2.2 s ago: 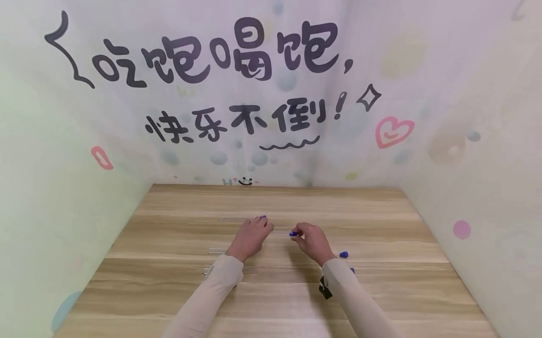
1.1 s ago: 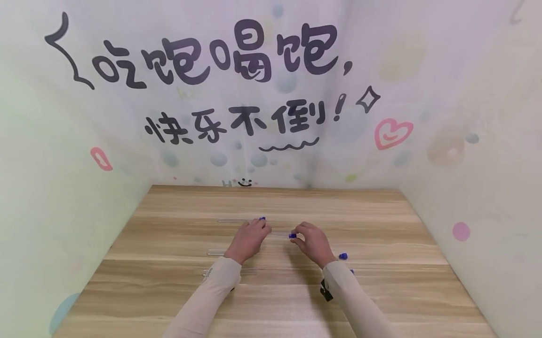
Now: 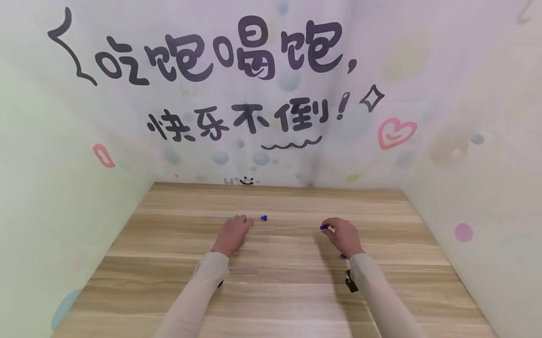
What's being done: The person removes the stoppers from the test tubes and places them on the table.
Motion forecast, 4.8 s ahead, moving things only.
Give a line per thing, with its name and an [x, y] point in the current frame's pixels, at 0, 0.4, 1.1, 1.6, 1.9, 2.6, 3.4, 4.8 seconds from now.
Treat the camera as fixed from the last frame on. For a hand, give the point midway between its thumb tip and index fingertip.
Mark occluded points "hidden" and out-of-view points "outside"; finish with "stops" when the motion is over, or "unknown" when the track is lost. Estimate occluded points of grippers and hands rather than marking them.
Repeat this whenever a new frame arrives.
clear glass test tube: [246, 229] [238, 231] [236, 235] [236, 236] stops
blue stopper: [324, 227] [335, 231] [341, 241] stops
left hand: [247, 226] [239, 228] [233, 234] [233, 235] [233, 236] [236, 233] [239, 219] [239, 221]
right hand: [320, 230] [333, 233] [339, 243] [339, 243] [338, 243] [337, 239] [319, 227] [291, 220]

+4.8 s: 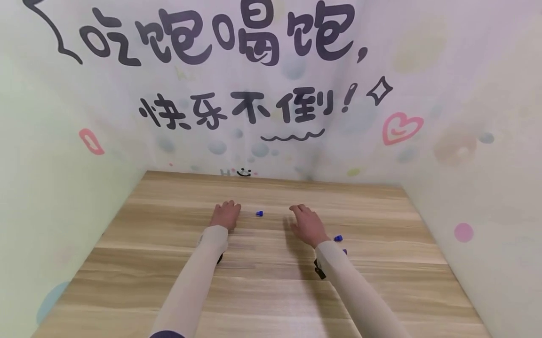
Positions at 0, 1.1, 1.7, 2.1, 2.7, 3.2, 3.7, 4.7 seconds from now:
clear glass test tube: [235, 213] [253, 215] [266, 217] [268, 218] [267, 221] [268, 222] stops
blue stopper: [259, 214] [278, 216] [292, 219] [295, 221] [294, 225] stops
left hand: [236, 215] [250, 216] [264, 219] [265, 219] [264, 220] [265, 223] stops
right hand: [290, 217] [286, 218] [287, 222] [290, 223] [289, 228] stops

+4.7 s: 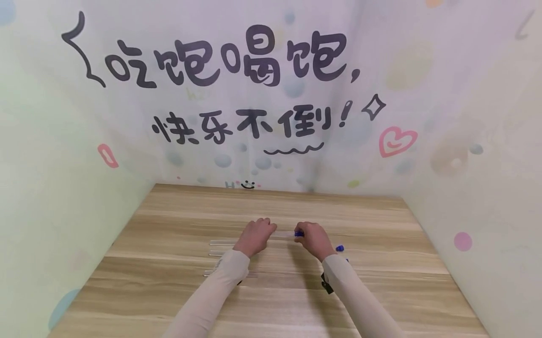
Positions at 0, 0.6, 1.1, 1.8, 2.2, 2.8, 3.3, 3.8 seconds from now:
clear glass test tube: [272, 233] [271, 231] [265, 228] [245, 223] [240, 223] [235, 224] stops
blue stopper: [299, 234] [299, 232] [306, 228] [321, 226] [326, 228] [334, 230] [336, 233] [337, 235]
left hand: [268, 233] [267, 233] [262, 225] [245, 220] [241, 220] [233, 222] stops
right hand: [294, 237] [294, 233] [301, 230] [317, 227] [321, 229] [330, 232] [335, 235] [335, 236]

